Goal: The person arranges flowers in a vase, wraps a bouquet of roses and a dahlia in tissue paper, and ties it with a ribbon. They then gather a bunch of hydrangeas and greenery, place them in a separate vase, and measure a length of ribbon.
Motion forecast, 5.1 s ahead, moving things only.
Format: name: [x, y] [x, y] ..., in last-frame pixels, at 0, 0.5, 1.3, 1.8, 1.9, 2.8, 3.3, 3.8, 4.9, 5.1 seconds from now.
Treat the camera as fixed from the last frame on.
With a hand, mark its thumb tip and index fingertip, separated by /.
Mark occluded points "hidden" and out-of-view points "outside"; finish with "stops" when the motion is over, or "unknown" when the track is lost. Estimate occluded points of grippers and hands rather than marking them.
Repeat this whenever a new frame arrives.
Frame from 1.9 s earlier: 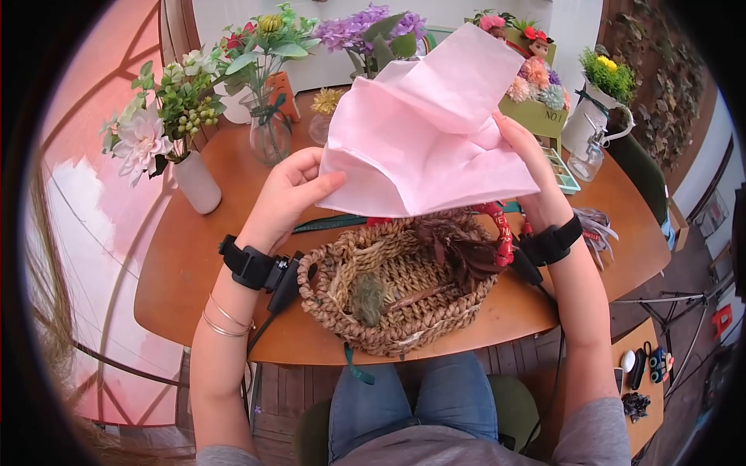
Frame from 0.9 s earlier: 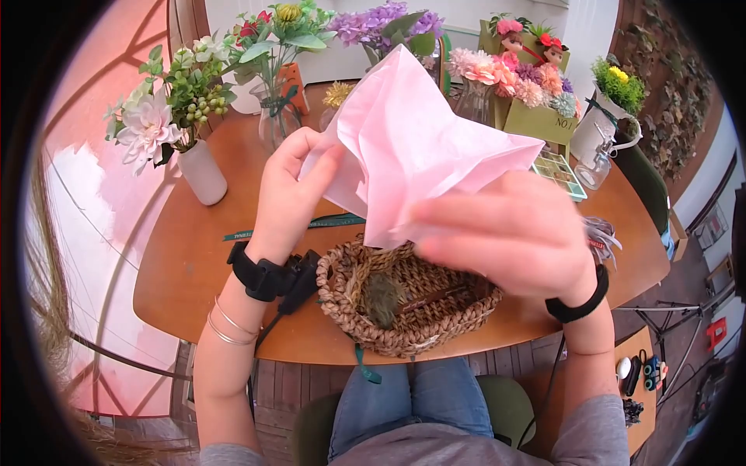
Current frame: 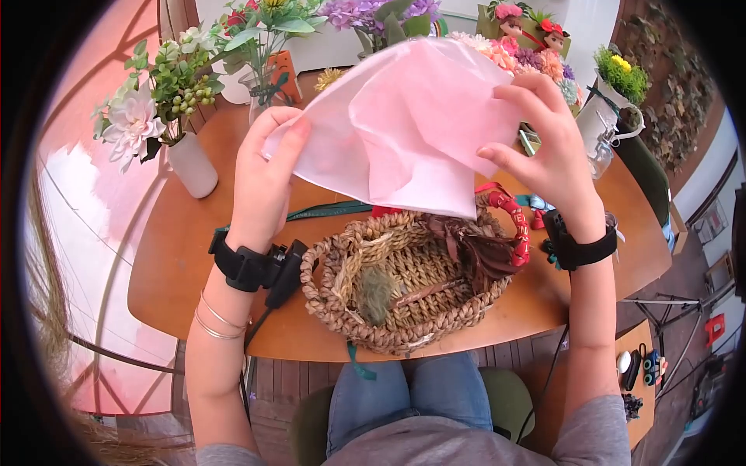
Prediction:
pink tissue paper: [402, 126] [417, 125] [419, 110] [427, 83] [431, 87] [429, 79] [426, 98] [437, 114] [461, 98] [456, 115]
left hand: [302, 124]/[308, 121] [347, 126]/[351, 117] [315, 127]/[306, 141] [291, 109]/[295, 109] [322, 122]/[325, 110] [282, 59]/[296, 71] [285, 81]/[287, 79] [282, 83]/[294, 83] [309, 86]/[336, 76] [307, 98]/[326, 100]
right hand: [486, 139]/[502, 103] [474, 127]/[473, 83] [498, 71]/[487, 53] [555, 65]/[545, 46] [552, 72]/[539, 54] [576, 104]/[572, 96] [563, 114]/[558, 108] [564, 119]/[560, 112] [569, 116]/[560, 109] [554, 118]/[550, 105]

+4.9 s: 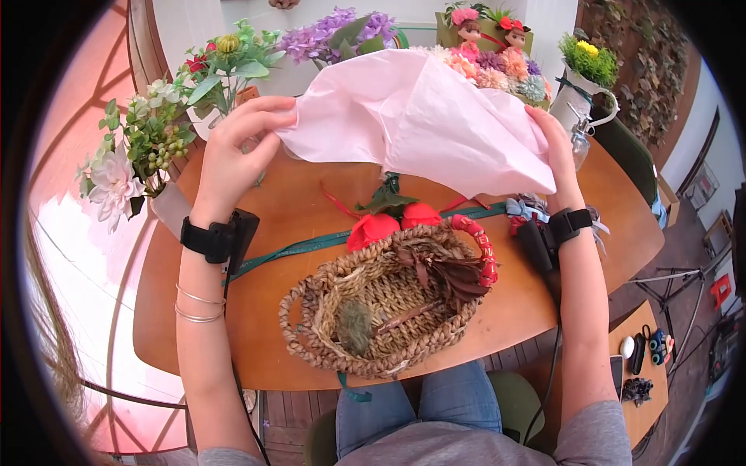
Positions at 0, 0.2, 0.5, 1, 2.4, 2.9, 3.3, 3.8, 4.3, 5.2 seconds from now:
pink tissue paper: [417, 120] [415, 139] [405, 125] [433, 129] [421, 151] [423, 140] [423, 118] [399, 81] [389, 80] [380, 28]
left hand: [267, 134]/[290, 121] [268, 146]/[286, 145] [259, 116]/[261, 112] [316, 189]/[328, 165] [344, 271]/[383, 249] [305, 175]/[299, 157] [327, 149]/[326, 107] [260, 95]/[265, 73] [241, 103]/[243, 72] [233, 69]/[231, 49]
right hand: [535, 116]/[526, 110] [518, 121]/[515, 107] [527, 118]/[524, 104] [523, 116]/[519, 102] [509, 116]/[503, 96] [512, 110]/[503, 97] [505, 120]/[502, 108] [536, 113]/[535, 104] [536, 111]/[520, 94] [481, 48]/[468, 35]

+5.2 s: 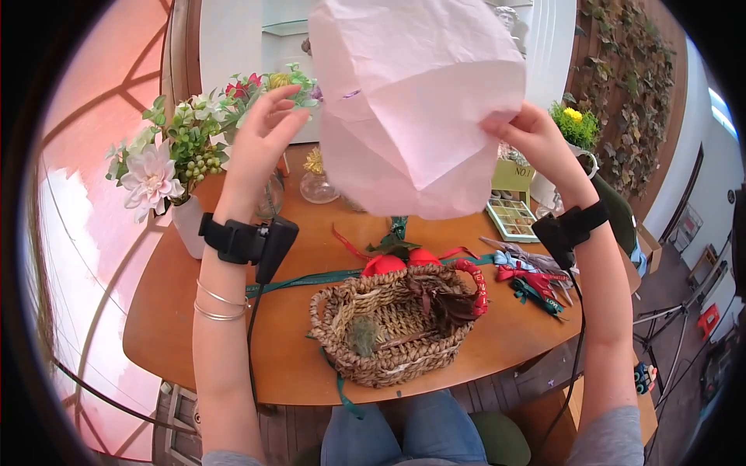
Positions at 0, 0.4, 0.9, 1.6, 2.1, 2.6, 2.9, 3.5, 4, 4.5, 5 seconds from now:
pink tissue paper: [414, 103] [398, 121] [420, 146] [436, 151] [406, 169] [414, 181] [408, 175] [396, 182] [424, 154] [421, 141] [292, 136]
left hand: [300, 110]/[294, 91] [332, 140]/[338, 132] [311, 125]/[316, 117] [328, 124]/[353, 118] [323, 135]/[329, 125] [323, 131]/[314, 96] [320, 134]/[309, 110] [309, 135]/[311, 145] [334, 139]/[342, 138] [324, 126]/[330, 132] [134, 108]/[149, 105]
right hand: [486, 127]/[477, 115] [482, 142]/[472, 132] [512, 146]/[511, 138] [503, 171]/[497, 162] [503, 178]/[501, 179] [509, 180]/[503, 166] [505, 187]/[497, 175] [495, 190]/[488, 179] [512, 177]/[493, 182] [527, 146]/[503, 145] [426, 109]/[410, 116]

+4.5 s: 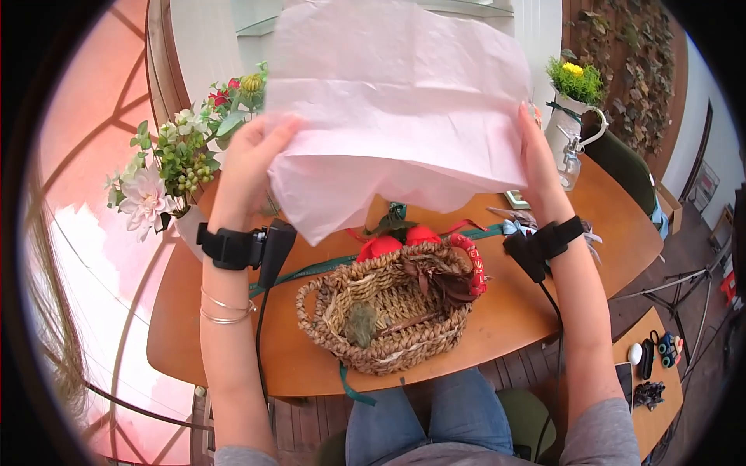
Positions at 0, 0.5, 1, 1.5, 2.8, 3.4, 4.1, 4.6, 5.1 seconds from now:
pink tissue paper: [396, 114] [250, 137] [223, 305] [203, 333] [323, 355] [313, 339] stops
woven wicker basket: [388, 306] [388, 306] [388, 306] [388, 306] [612, 220] [614, 226] stops
bundle of assorted ribbons: [525, 228] [525, 228] [525, 228] [525, 228] [525, 228] [536, 244] [622, 153] [652, 148] [612, 194]
left hand: [289, 119]/[300, 122] [108, 149]/[124, 139] [79, 278]/[90, 277] [144, 387]/[151, 379] [198, 351]/[203, 343] [204, 341]/[211, 338] [205, 339]/[211, 335] [207, 341]/[214, 337] [207, 343]/[212, 342]
right hand: [518, 104]/[493, 106] [382, 80]/[373, 91] [281, 209]/[289, 193] [443, 359]/[418, 331] [617, 233]/[620, 209] [544, 263]/[535, 230] [626, 169]/[628, 152] [662, 160]/[659, 137] [619, 213]/[614, 187]

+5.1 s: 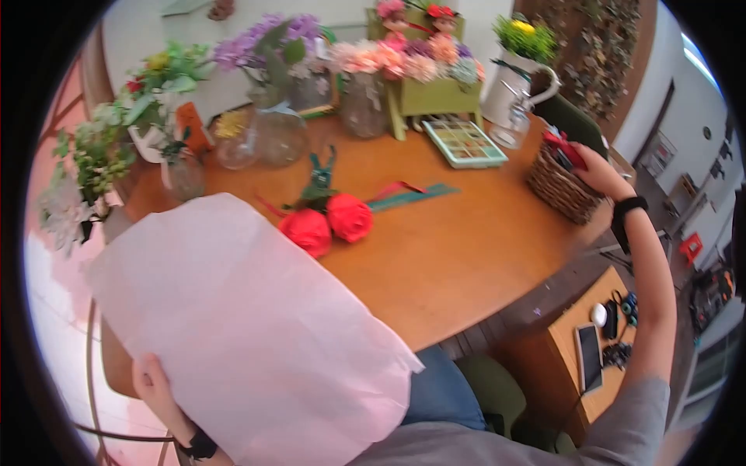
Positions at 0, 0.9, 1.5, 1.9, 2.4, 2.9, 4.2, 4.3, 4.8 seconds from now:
pink tissue paper: [251, 332] [249, 336] [232, 307] [192, 339] [208, 338] [205, 324] [290, 258] [308, 263] [324, 296]
red rose bouquet tied with green ribbon: [323, 212] [323, 212] [323, 212] [323, 212] [324, 207] [316, 151] [437, 23] [442, 20] [305, 66]
left hand: [149, 355]/[153, 352] [156, 366]/[162, 360] [148, 369]/[157, 368] [137, 398]/[146, 398] [146, 400]/[150, 391] [145, 392]/[148, 381] [187, 260]/[199, 255] [200, 261]/[212, 258] [207, 263]/[221, 244]
right hand: [574, 171]/[568, 145] [562, 164]/[557, 156] [334, 324]/[336, 298] [321, 215]/[310, 199] [343, 175]/[308, 178] [329, 134]/[311, 124] [445, 38]/[458, 44] [449, 46]/[468, 54] [350, 126]/[380, 115]

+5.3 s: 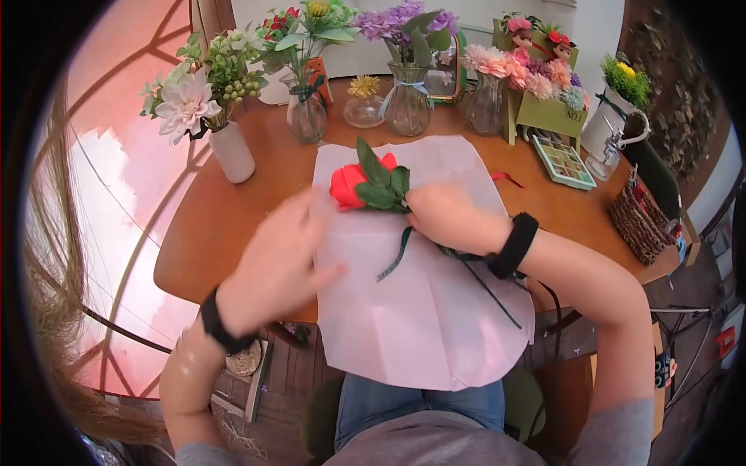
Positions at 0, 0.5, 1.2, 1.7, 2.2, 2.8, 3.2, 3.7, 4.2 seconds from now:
pink tissue paper: [420, 266] [414, 267] [415, 274] [412, 273] [409, 273] [412, 280] [418, 281] [414, 275] [381, 206]
red rose bouquet tied with green ribbon: [387, 190] [397, 117] [364, 169] [378, 163] [379, 163] [384, 167] [389, 162] [404, 119] [571, 60]
left hand: [337, 274]/[333, 208] [323, 354]/[379, 313] [307, 350]/[364, 319] [316, 357]/[365, 320] [305, 348]/[343, 314] [278, 342]/[315, 328] [308, 358]/[329, 315] [353, 354]/[383, 322] [290, 203]/[301, 156]
right hand: [414, 218]/[425, 213] [428, 157]/[452, 156] [383, 199]/[406, 210] [385, 197]/[413, 203] [426, 193]/[432, 192] [451, 240]/[419, 229] [438, 177]/[433, 172] [422, 165]/[438, 170] [578, 116]/[588, 130]

